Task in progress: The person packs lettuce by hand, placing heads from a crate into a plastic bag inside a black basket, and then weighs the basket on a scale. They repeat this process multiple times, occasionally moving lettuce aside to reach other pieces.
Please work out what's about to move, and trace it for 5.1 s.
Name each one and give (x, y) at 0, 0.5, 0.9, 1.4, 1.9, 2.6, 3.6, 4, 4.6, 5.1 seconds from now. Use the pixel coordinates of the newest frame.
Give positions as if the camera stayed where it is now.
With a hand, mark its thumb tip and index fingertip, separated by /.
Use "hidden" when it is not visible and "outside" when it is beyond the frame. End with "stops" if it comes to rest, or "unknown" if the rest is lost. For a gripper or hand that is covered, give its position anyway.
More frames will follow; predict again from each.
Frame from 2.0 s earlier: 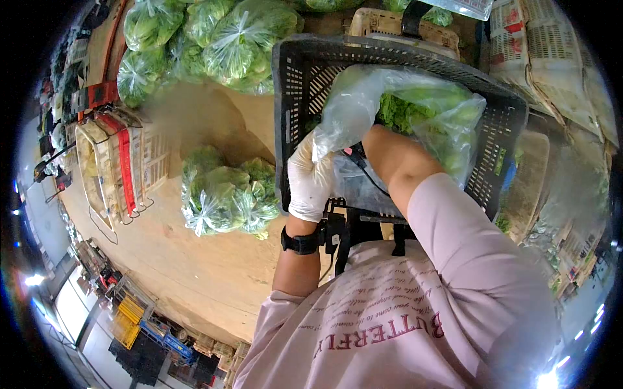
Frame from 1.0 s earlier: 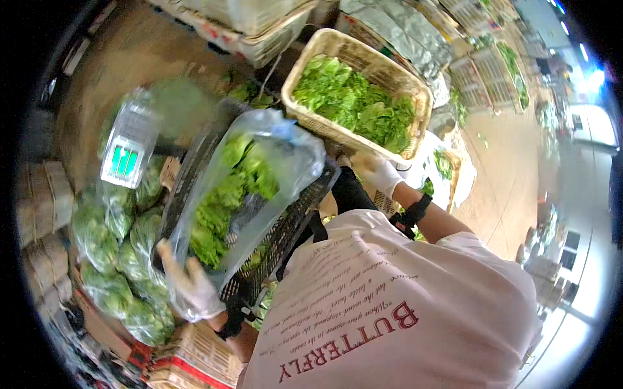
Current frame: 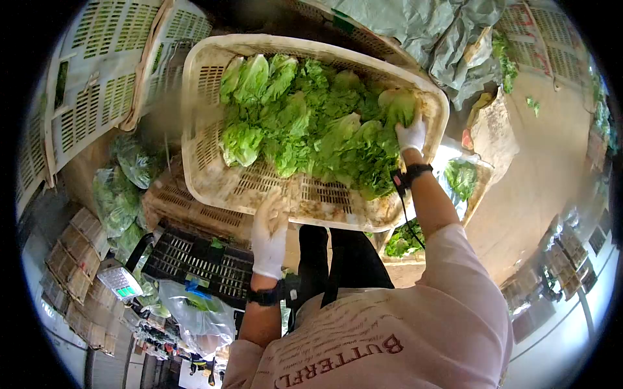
large lettuce head: (396, 109) (385, 114) (369, 182) (279, 244) (285, 253) (279, 318) outside outside outside (236, 364)
leafy lettuce head: (338, 144) (338, 144) (338, 144) (337, 142) (335, 143) (298, 198) outside outside (180, 357) (209, 334)
left hand: (285, 216)/(276, 194) (284, 205)/(278, 190) (322, 191)/(304, 141) (263, 245)/(257, 225) (275, 259)/(255, 232) (266, 327)/(258, 288) outside outside outside/(215, 383) (242, 362)/(231, 356)
right hand: (395, 124)/(416, 103) (379, 107)/(401, 99) (393, 176)/(373, 134) (347, 114)/(361, 118) (336, 121)/(348, 109) (347, 201)/(346, 179) outside outside (189, 363)/(173, 354) (208, 332)/(204, 337)

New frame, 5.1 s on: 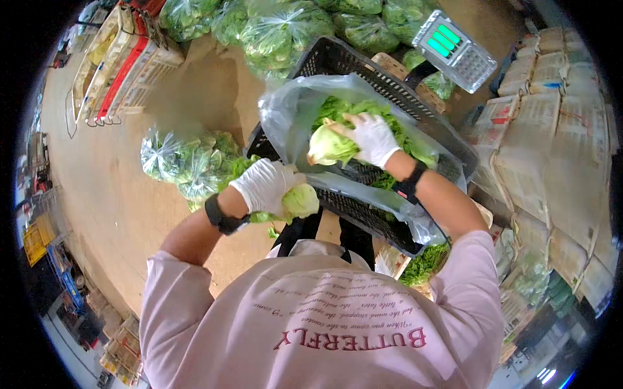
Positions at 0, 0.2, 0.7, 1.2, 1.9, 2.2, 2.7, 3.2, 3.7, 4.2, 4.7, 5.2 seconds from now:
clear plastic bag: (355, 151) (355, 151) (355, 151) (355, 151) (351, 152) (351, 144) (367, 142) (352, 153) (357, 150) (354, 150) (347, 144) (344, 145)
large lettuce head: (277, 194) (272, 189) (272, 185) (282, 167) (354, 174) (352, 180) (351, 180) (353, 170) (340, 183) (338, 177) (335, 171) (335, 171)
leafy lettuce head: (346, 144) (316, 147) (319, 152) (328, 139) (328, 139) (328, 139) (328, 139) (328, 139) (328, 139) (331, 136) (329, 142) (326, 137)
left hand: (287, 211)/(298, 183) (283, 207)/(290, 177) (282, 201)/(286, 172) (284, 183)/(280, 136) (326, 204)/(330, 204) (342, 204)/(345, 203) (332, 187)/(339, 157) (280, 152)/(282, 143) (280, 151)/(287, 143) (283, 158)/(290, 149) (270, 143)/(279, 137) (270, 143)/(276, 135)
right hand: (353, 148)/(334, 123) (320, 137)/(296, 137) (331, 151)/(307, 146) (336, 169)/(330, 121) (347, 167)/(336, 163) (342, 177)/(338, 174) (348, 178)/(339, 174) (352, 178)/(347, 152) (339, 188)/(340, 163) (312, 159)/(310, 150) (329, 149)/(329, 133) (335, 141)/(343, 127)

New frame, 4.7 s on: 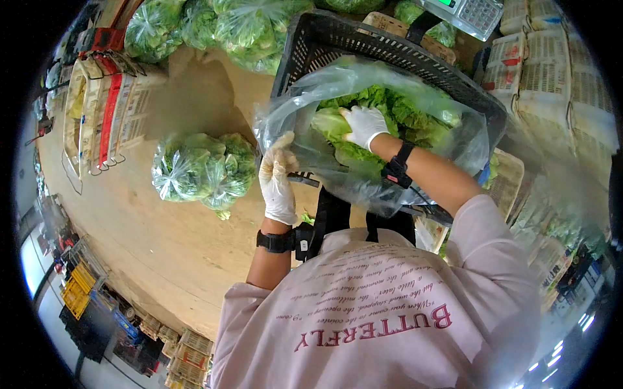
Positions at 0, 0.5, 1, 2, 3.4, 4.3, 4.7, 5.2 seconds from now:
clear plastic bag: (370, 131) (368, 134) (374, 118) (370, 104) (401, 102) (390, 103) (396, 84) (401, 88)
pale lettuce head: hidden hidden (346, 87) (361, 100) (314, 126) (375, 103) (341, 79) (340, 79)
left hand: (281, 153)/(290, 141) (282, 152)/(287, 141) (298, 151)/(288, 129) (267, 99)/(254, 85) (293, 95)/(303, 81) (299, 50)/(314, 55) (309, 64)/(328, 69) (308, 69)/(322, 60)
right hand: (348, 133)/(343, 116) (353, 123)/(357, 105) (325, 78)/(324, 77) (392, 98)/(398, 92) (381, 80)/(387, 78) (389, 121)/(380, 81) (332, 83)/(338, 70) (336, 119)/(325, 93)

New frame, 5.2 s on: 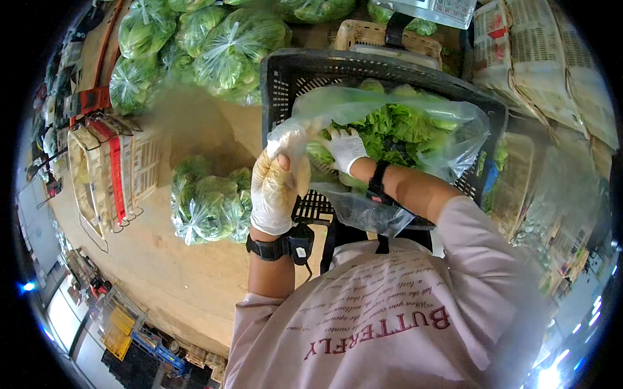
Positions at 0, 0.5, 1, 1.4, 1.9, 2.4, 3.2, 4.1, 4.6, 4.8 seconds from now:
clear plastic bag: (382, 146) (379, 151) (380, 150) (377, 155) (375, 160) (377, 162) (386, 159) (408, 161) stops
ruffled lettuce head: hidden hidden hidden hidden hidden hidden hidden (487, 231) (474, 221) (488, 228)
left hand: (281, 161)/(295, 133) (297, 200)/(286, 152) (327, 194)/(303, 178) (314, 219)/(290, 194) (303, 224)/(284, 198) (311, 228)/(291, 200) (315, 210)/(293, 194) (425, 175)/(404, 164) (528, 188)/(534, 170) (530, 209)/(530, 190)
right hand: (333, 153)/(316, 131) (333, 138)/(330, 134) (364, 176)/(346, 167) (380, 184)/(365, 177) (387, 187)/(372, 166) (377, 192)/(359, 173) (428, 222)/(427, 208) (489, 237)/(486, 238) (485, 219)/(481, 226) (491, 234)/(491, 234)

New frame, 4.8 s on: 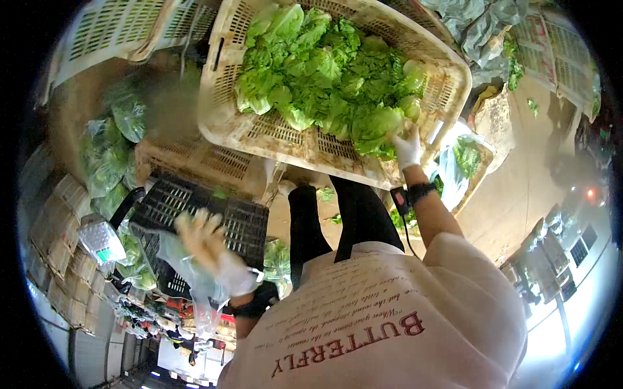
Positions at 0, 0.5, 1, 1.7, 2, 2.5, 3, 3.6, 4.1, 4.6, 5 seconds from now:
clear plastic bag: (200, 282) (200, 282) (200, 282) (195, 298) (195, 281) stops
ruffled lettuce head: (378, 129) (192, 307) (202, 332) (213, 240) (206, 258) (206, 258) hidden hidden hidden hidden hidden
green lettuce head: hidden hidden hidden hidden hidden hidden (398, 138) (394, 144) (379, 153) (302, 175) (205, 349)
green lettuce head: hidden hidden hidden hidden hidden hidden (408, 112) (408, 112) (408, 112) (389, 125) (356, 160)
left hand: (215, 235)/(189, 216) (193, 327)/(190, 302) (217, 335)/(197, 336) (218, 254)/(213, 245) (180, 295)/(167, 295) (188, 350)/(187, 343) (341, 195)/(341, 182) (345, 163)/(345, 160) (376, 166)/(355, 132) (258, 184)/(286, 157) (198, 366)/(188, 336)
right hand: (391, 132)/(403, 119) (267, 340)/(240, 328) (233, 273)/(216, 259) (213, 332)/(211, 332) (198, 335)/(181, 327) (277, 267)/(271, 255) (406, 111)/(416, 105) (400, 144)/(401, 132) (402, 132)/(385, 127) (388, 112)/(402, 103) (374, 158)/(372, 138)

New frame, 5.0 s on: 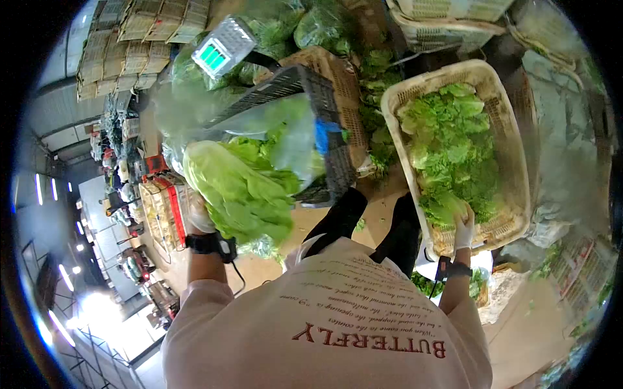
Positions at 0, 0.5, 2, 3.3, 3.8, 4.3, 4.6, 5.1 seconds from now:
clear plastic bag: (258, 146) (258, 146) (231, 141) (233, 138) (267, 124) stops
green lettuce head: (238, 190) (275, 125) hidden hidden hidden hidden hidden hidden
green lettuce head: (446, 207) (382, 253) (266, 138) (263, 138) hidden hidden hidden hidden
small lettuce head: hidden hidden hidden hidden (456, 76) (470, 105) (473, 99) (462, 84)
left hand: (213, 191)/(232, 166) (285, 131)/(287, 111) (272, 144)/(275, 117) (247, 120)/(254, 117) (234, 67)/(231, 52) (414, 135)/(420, 130) (417, 134)/(418, 128) (426, 133)/(419, 106)
right hand: (457, 215)/(464, 205) (419, 277)/(427, 263) (238, 121)/(225, 117) (260, 128)/(243, 121) (325, 145)/(319, 133) (481, 104)/(481, 113) (478, 108)/(484, 113) (472, 91)/(470, 98)

